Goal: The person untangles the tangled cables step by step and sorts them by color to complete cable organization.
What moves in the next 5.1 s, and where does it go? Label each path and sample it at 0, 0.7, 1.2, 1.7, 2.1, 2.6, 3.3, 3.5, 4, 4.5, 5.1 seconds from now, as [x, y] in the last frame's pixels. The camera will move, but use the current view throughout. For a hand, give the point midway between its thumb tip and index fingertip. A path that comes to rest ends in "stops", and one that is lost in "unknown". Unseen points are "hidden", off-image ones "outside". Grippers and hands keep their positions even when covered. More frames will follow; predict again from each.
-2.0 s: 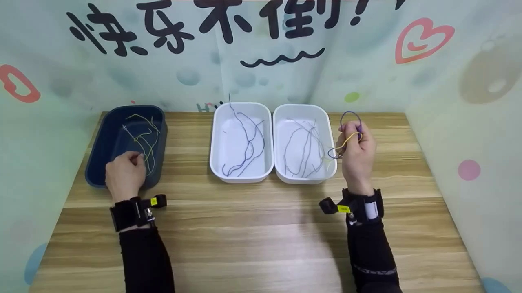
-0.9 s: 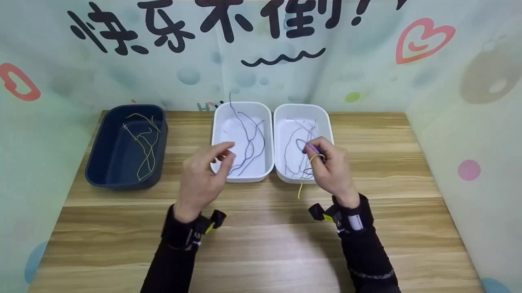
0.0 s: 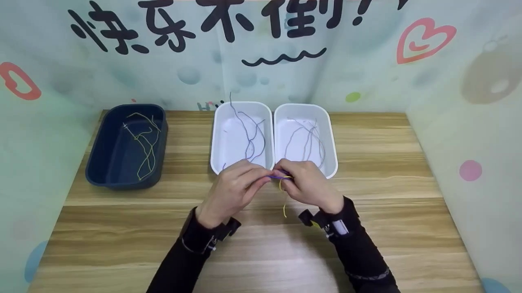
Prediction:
blue cable: [277, 176] [274, 176] [269, 174] [275, 170] [296, 168] [312, 172] [313, 168] [310, 168] [304, 167] [255, 153] [230, 134]
yellow cable: [281, 186] [282, 185] [281, 185] [287, 166] [320, 147] [346, 136] [353, 135] [356, 135] stops
purplish-blue cable: [285, 175] [286, 175] [290, 177] [294, 172] [314, 160] [336, 147] [349, 142] [351, 141] [351, 140] [356, 140] [353, 142]
left hand: [270, 170] [263, 171] [255, 165] [253, 165] [269, 177] [279, 187] [273, 184] [267, 182] [261, 180] [235, 165] [222, 143]
right hand: [273, 168] [274, 170] [274, 175] [291, 154] [326, 126] [355, 119] [368, 117] [370, 118] [370, 119] [380, 117] [376, 116]

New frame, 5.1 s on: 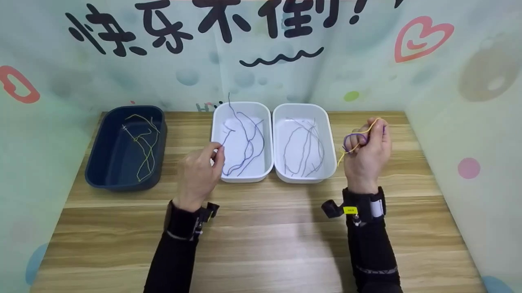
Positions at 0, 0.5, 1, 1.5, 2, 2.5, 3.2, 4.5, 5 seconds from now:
blue cable: [228, 135] [236, 146] [240, 146] stops
yellow cable: [357, 134] [358, 135] [358, 134] [356, 135] [355, 135] [354, 135] [342, 138] [275, 169] [272, 164]
purplish-blue cable: [351, 142] [350, 143] [348, 142] [345, 143] [343, 144] [342, 145] [332, 151] [281, 180] [281, 181]
left hand: [221, 143] [234, 154] [236, 159] [237, 161] [237, 161] [235, 157] [236, 146] [276, 174] [260, 163]
right hand: [373, 115] [372, 115] [370, 115] [365, 115] [364, 115] [362, 117] [346, 121] [277, 159] [274, 160]

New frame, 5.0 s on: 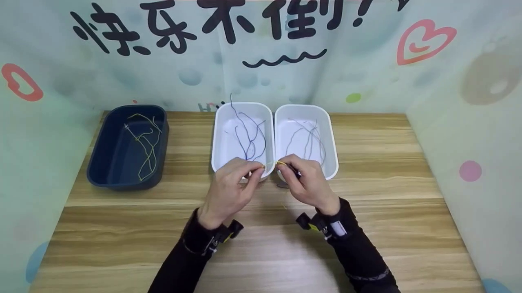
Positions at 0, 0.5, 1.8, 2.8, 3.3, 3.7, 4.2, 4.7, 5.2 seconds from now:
yellow cable: [275, 164] [264, 164] [242, 161] [125, 118] [125, 124] [127, 134] [135, 141] stops
purplish-blue cable: [283, 182] [282, 188] [290, 193] [296, 185] [297, 185] [297, 185] [298, 183] [300, 177] [284, 159]
left hand: [262, 164] [240, 155] [204, 142] [104, 134] [103, 147] [103, 151] [103, 152] [115, 140] [156, 155]
right hand: [277, 161] [271, 171] [279, 169] [289, 162] [289, 161] [289, 161] [291, 160] [294, 154] [275, 132]

